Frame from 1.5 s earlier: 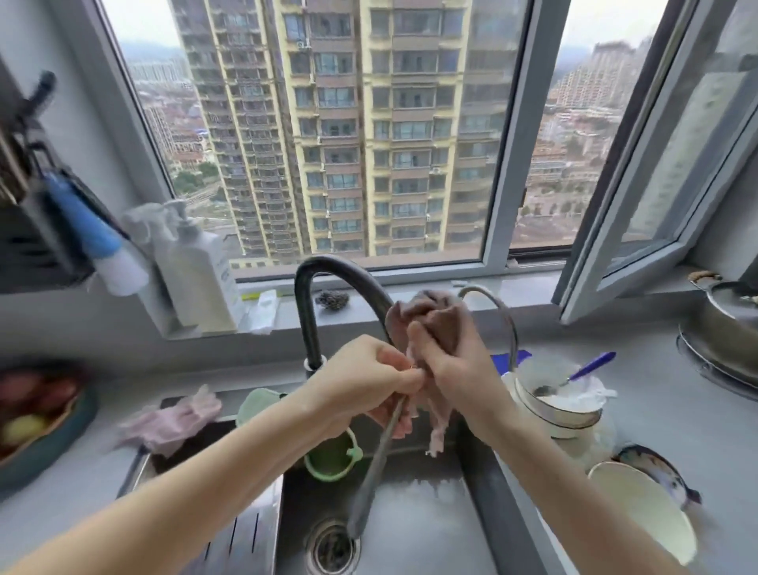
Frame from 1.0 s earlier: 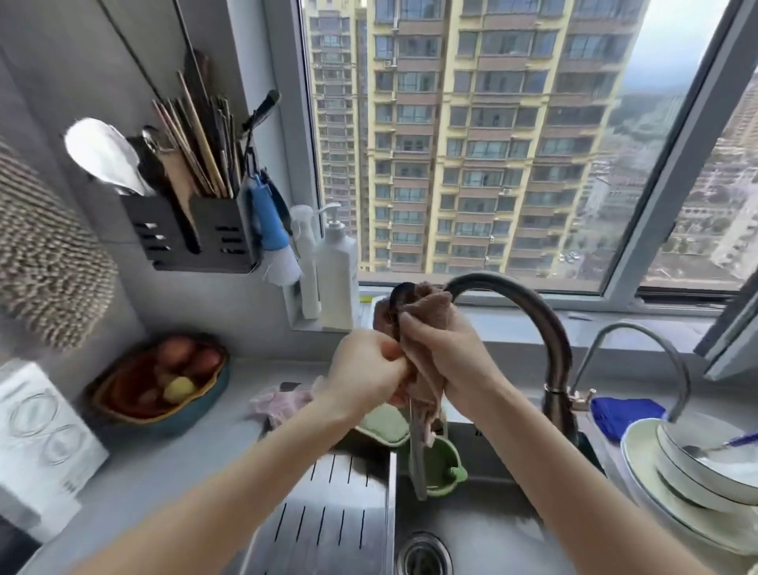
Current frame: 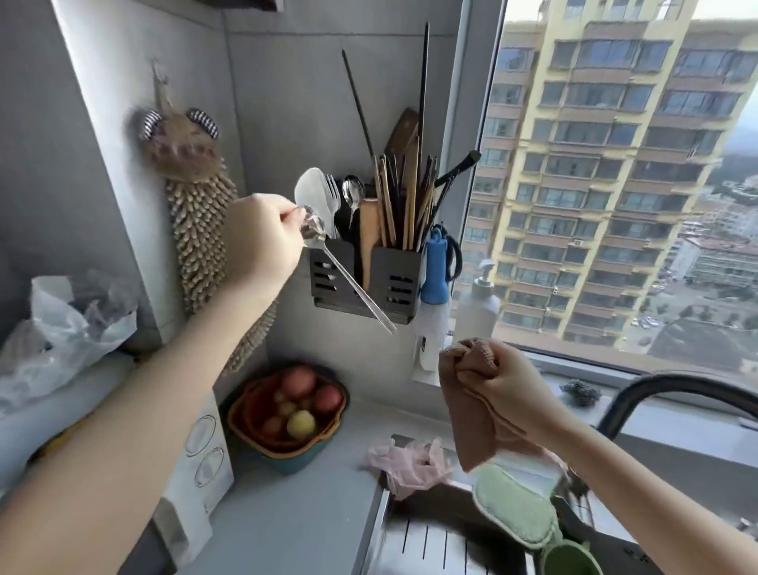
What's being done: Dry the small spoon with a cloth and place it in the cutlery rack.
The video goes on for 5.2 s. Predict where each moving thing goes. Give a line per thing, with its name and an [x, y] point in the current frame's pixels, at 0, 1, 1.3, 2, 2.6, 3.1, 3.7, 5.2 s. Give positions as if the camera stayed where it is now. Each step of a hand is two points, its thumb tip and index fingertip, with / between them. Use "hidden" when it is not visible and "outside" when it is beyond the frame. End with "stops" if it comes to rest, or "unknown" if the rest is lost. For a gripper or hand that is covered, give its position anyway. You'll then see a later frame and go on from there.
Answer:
pink-brown drying cloth: [471, 403] [473, 369] [650, 451] outside outside outside outside [576, 458]
small steel spoon: [341, 268] [349, 211] stops
blue-handled spoon: outside outside outside outside outside outside outside [568, 404]
left hand: [299, 205]/[297, 224] [341, 193]/[348, 185] [530, 221]/[524, 200] outside outside outside outside [539, 426]/[548, 460]
right hand: [459, 379]/[455, 365] [462, 338]/[456, 320] [652, 391]/[632, 379] outside outside outside outside [600, 394]/[577, 401]

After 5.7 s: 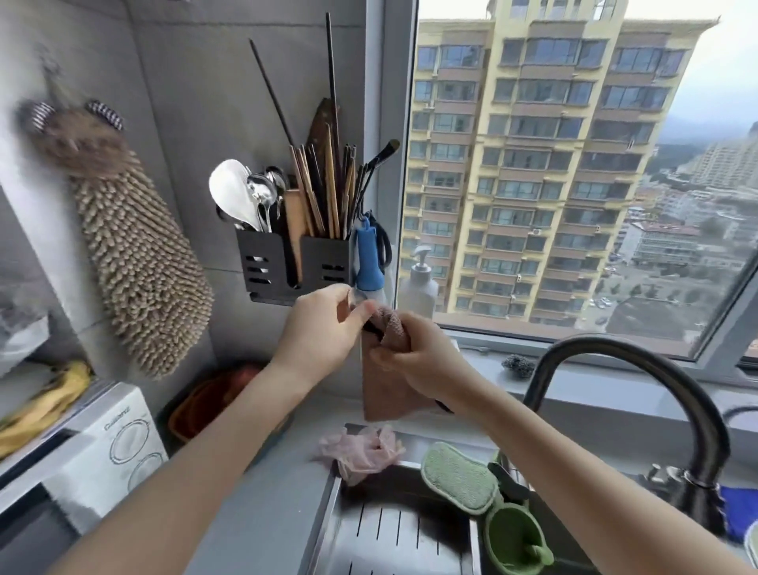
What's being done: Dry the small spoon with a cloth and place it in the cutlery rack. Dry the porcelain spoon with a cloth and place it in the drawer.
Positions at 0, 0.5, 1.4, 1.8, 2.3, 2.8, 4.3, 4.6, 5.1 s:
pink-brown drying cloth: [388, 377] [374, 298] [369, 320] [369, 321] [420, 336] outside outside outside outside
blue-handled spoon: [377, 330] [245, 183] [252, 191] [263, 203] hidden hidden hidden hidden hidden
left hand: [370, 293]/[356, 311] [190, 140]/[203, 155] [245, 153]/[242, 155] [273, 192]/[267, 182] [281, 132]/[286, 140] outside outside outside outside
right hand: [374, 350]/[377, 339] [356, 266]/[356, 252] [357, 293]/[356, 278] [356, 290]/[353, 274] [408, 296]/[410, 289] outside outside outside outside

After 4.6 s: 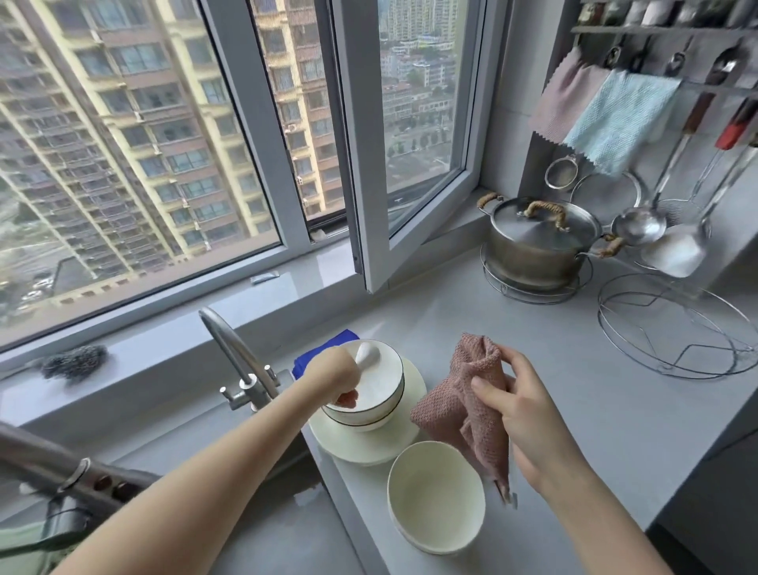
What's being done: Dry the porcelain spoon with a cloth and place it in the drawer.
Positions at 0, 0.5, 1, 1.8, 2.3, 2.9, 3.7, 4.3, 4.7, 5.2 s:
pink-brown drying cloth: [468, 403] [373, 331] [456, 372] [720, 476] outside hidden hidden hidden hidden hidden
white porcelain spoon: [362, 359] [349, 366] [355, 371] [679, 427] outside hidden hidden hidden hidden hidden
left hand: [342, 374]/[355, 386] [352, 399]/[343, 393] [329, 381]/[349, 417] [638, 444]/[666, 511] outside unknown
right hand: [470, 377]/[472, 346] [362, 343]/[376, 300] [473, 304]/[478, 312] outside outside unknown

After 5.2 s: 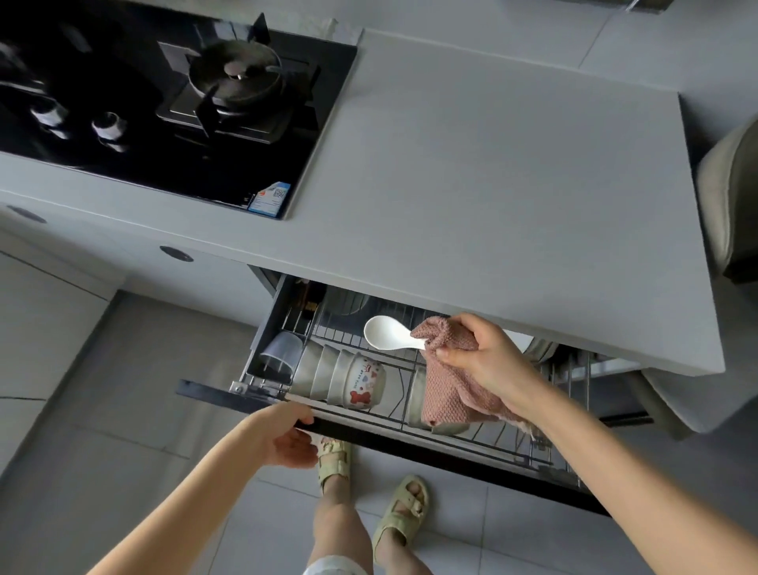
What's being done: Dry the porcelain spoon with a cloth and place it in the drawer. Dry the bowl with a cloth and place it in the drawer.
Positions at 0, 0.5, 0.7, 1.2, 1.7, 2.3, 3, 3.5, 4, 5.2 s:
pink-brown drying cloth: [455, 379] [366, 380] [362, 368] [366, 376] [360, 362] [367, 361] outside outside outside outside
white porcelain spoon: [394, 336] [327, 328] [302, 333] [306, 299] [310, 296] [306, 298] hidden hidden hidden hidden
left hand: [313, 431]/[315, 444] [338, 340]/[344, 345] [308, 339]/[312, 339] [288, 314]/[295, 312] [293, 307]/[295, 296] [303, 308]/[297, 306] outside outside outside outside
right hand: [432, 347]/[432, 330] [359, 355]/[361, 336] [352, 348]/[356, 331] [362, 360]/[364, 346] [356, 347]/[359, 330] [360, 343]/[364, 327] outside outside outside outside

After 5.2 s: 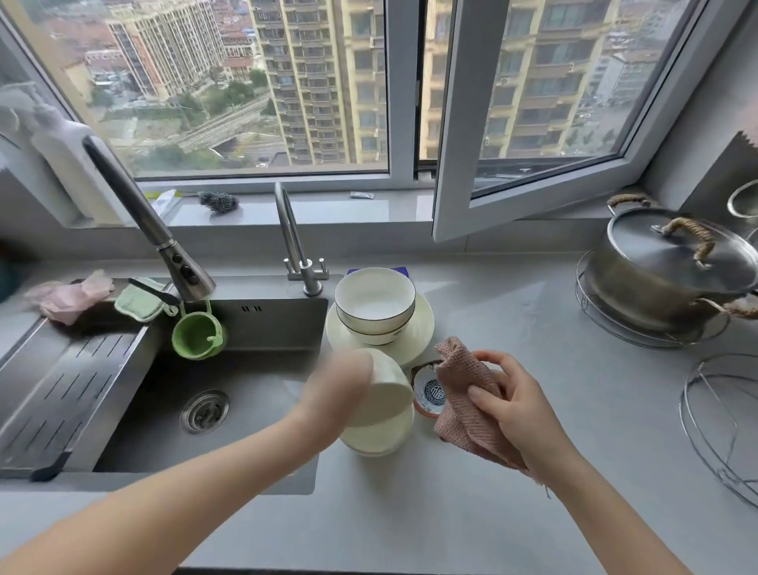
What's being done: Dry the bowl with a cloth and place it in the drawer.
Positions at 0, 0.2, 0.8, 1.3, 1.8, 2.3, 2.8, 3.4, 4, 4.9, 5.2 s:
pink-brown drying cloth: [467, 403] [443, 381] [317, 360] [292, 400] [311, 396] [314, 473] [340, 414] [380, 386] [307, 414] [357, 368] [332, 318]
cream ceramic bowl: [377, 389] [368, 382] [326, 370] [278, 407] [274, 406] [317, 385] [317, 419] [327, 386] [324, 415] [321, 390] [333, 347]
left hand: [323, 391]/[355, 377] [326, 367]/[330, 365] [305, 334]/[318, 353] [297, 353]/[296, 378] [286, 345]/[302, 366] [304, 342]/[315, 356] [318, 372]/[335, 393] [315, 343]/[332, 353] [327, 352]/[339, 381] [310, 341]/[324, 362] [334, 387]/[356, 366]
right hand: [468, 391]/[465, 361] [448, 381]/[444, 349] [299, 379]/[282, 369] [298, 436]/[286, 428] [310, 338]/[316, 344] [268, 409]/[264, 396] [379, 418]/[352, 434] [360, 401]/[389, 343] [327, 436]/[291, 413] [356, 394]/[346, 395] [307, 362]/[315, 320]

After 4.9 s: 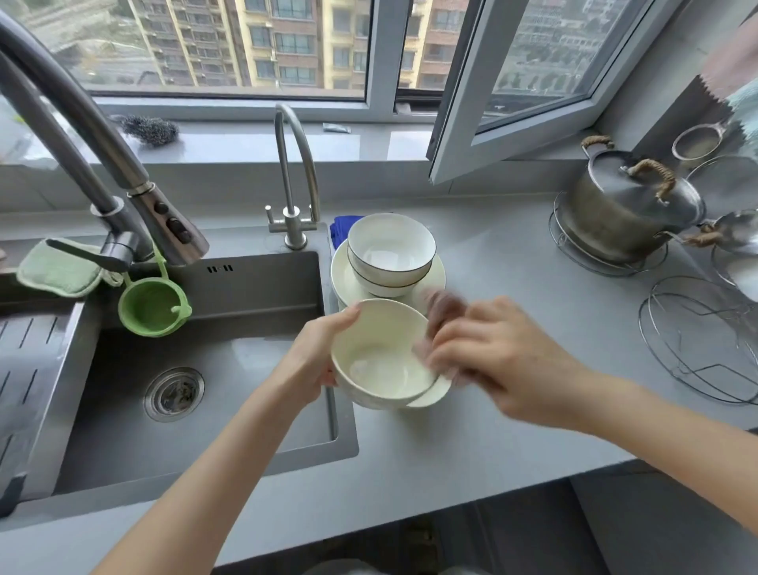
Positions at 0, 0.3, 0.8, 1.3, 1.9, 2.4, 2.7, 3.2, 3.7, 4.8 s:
pink-brown drying cloth: [443, 326] [434, 274] [393, 245] [464, 308] [540, 385] outside outside hidden hidden hidden
cream ceramic bowl: [384, 353] [391, 306] [433, 283] [422, 267] [513, 355] outside outside hidden hidden outside
left hand: [362, 302]/[375, 323] [401, 349]/[418, 324] [401, 310]/[405, 300] [363, 266]/[373, 256] [511, 347]/[515, 312] outside outside unknown
right hand: [450, 353]/[433, 356] [414, 327]/[406, 278] [478, 221]/[422, 242] [441, 256]/[442, 268] [531, 364]/[544, 334] outside outside unknown

